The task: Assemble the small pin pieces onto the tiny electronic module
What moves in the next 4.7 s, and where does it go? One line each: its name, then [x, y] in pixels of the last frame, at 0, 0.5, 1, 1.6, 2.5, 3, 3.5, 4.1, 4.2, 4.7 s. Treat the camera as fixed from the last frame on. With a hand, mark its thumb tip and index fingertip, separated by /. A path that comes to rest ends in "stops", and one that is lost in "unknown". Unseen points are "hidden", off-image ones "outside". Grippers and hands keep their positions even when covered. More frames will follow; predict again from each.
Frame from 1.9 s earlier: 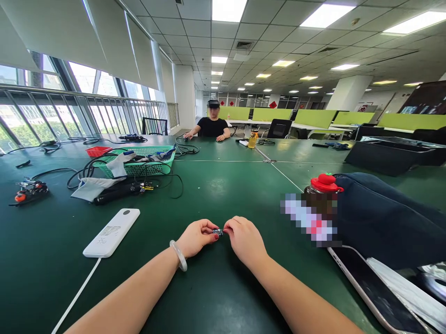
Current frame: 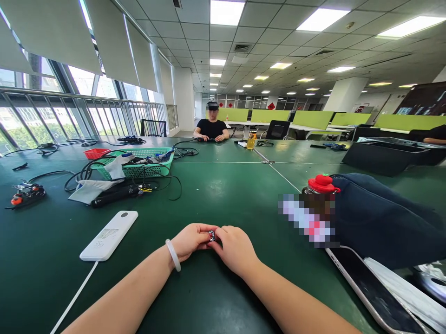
tiny blue electronic module: [212, 236] hidden hidden hidden [208, 230] [211, 231] [210, 224] [218, 228] stops
left hand: [217, 237]/[222, 232] [165, 216]/[169, 212] [159, 218]/[164, 215] [183, 212]/[188, 208] [211, 223]/[217, 226] [211, 227]/[216, 227] [211, 224]/[213, 219] [216, 232]/[221, 224] [216, 233]/[221, 223] [218, 236]/[222, 226]
right hand: [212, 242]/[217, 239] [216, 236]/[218, 236] [218, 234]/[218, 235] [218, 239]/[218, 236] [225, 242]/[224, 242] [219, 240]/[216, 235] [222, 234]/[221, 234] [222, 227]/[221, 232] stops

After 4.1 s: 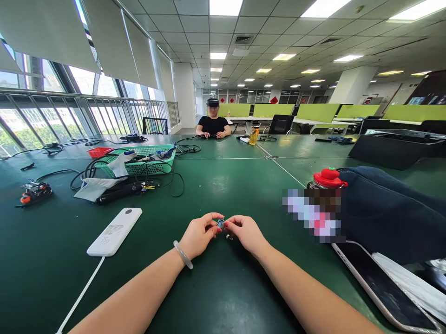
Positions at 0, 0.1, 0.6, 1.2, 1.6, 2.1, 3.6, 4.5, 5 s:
tiny blue electronic module: [220, 224] [220, 224] [221, 225] [218, 227] [209, 223] [209, 219] [214, 225] stops
right hand: [225, 223]/[224, 228] [224, 223]/[224, 228] [223, 223]/[224, 229] [222, 226]/[222, 232] [232, 233]/[229, 233] [230, 236]/[230, 237] [232, 228]/[231, 232] [230, 230]/[227, 233] [225, 229]/[226, 232]

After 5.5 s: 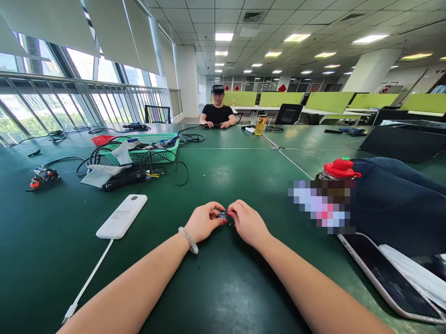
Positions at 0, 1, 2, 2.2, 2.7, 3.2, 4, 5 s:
tiny blue electronic module: [222, 214] [211, 204] [221, 209] [223, 207] [222, 209] [221, 209] [224, 215] [223, 214]
left hand: [227, 220]/[225, 213] [217, 208]/[211, 204] [226, 210]/[221, 213] [222, 207]/[218, 209] [225, 212]/[221, 210] [225, 211]/[221, 210] [229, 221]/[224, 214] [229, 221]/[225, 214]
right hand: [231, 211]/[229, 215] [216, 231]/[213, 226] [231, 211]/[227, 212] [235, 210]/[227, 202] [234, 222]/[234, 224] [233, 219]/[230, 224] [236, 217]/[235, 219] [231, 212]/[228, 215]

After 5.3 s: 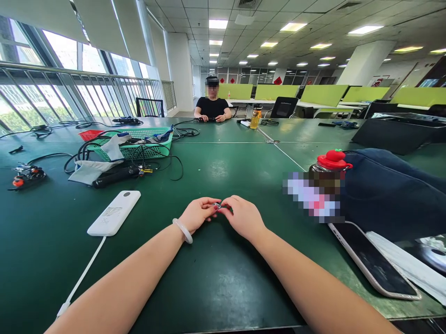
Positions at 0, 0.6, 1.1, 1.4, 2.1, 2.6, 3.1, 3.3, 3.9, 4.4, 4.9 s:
left hand: [222, 207]/[221, 204] [183, 194]/[186, 190] [157, 195]/[159, 194] [159, 189]/[163, 188] [217, 201]/[223, 203] [211, 198]/[215, 200] [214, 205]/[216, 200] [213, 210]/[216, 199] [220, 215]/[224, 203] [220, 213]/[228, 204] [215, 209]/[222, 201]
right hand: [222, 208]/[223, 208] [224, 205]/[225, 206] [236, 200]/[233, 203] [233, 203]/[230, 205] [225, 214]/[224, 215] [234, 208]/[226, 209] [226, 215]/[227, 217] [230, 204]/[230, 208] [227, 211]/[226, 205] [227, 212]/[227, 202] [234, 209]/[232, 207]

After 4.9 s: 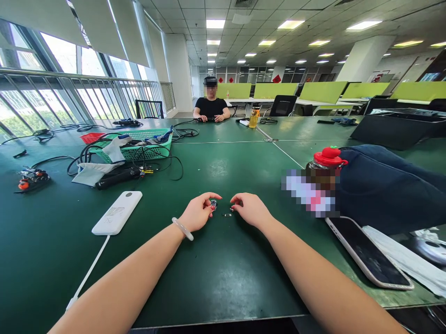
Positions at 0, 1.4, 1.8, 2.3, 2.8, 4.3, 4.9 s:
left hand: [215, 207]/[221, 199] [219, 210]/[220, 202] [220, 211]/[219, 203] [224, 214]/[219, 207] [224, 213]/[220, 207] [222, 209]/[215, 205] [222, 208]/[214, 204]
right hand: [233, 207]/[231, 205] [233, 209]/[233, 211] [233, 206]/[233, 209] [222, 207]/[220, 209] [220, 208]/[222, 210] [222, 202]/[219, 204] [221, 204]/[218, 205]

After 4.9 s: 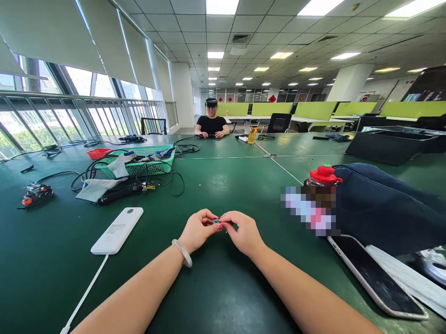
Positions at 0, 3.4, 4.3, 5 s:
right hand: [223, 222]/[220, 223] [244, 226]/[241, 213] [226, 235]/[226, 238] [229, 240]/[230, 241]

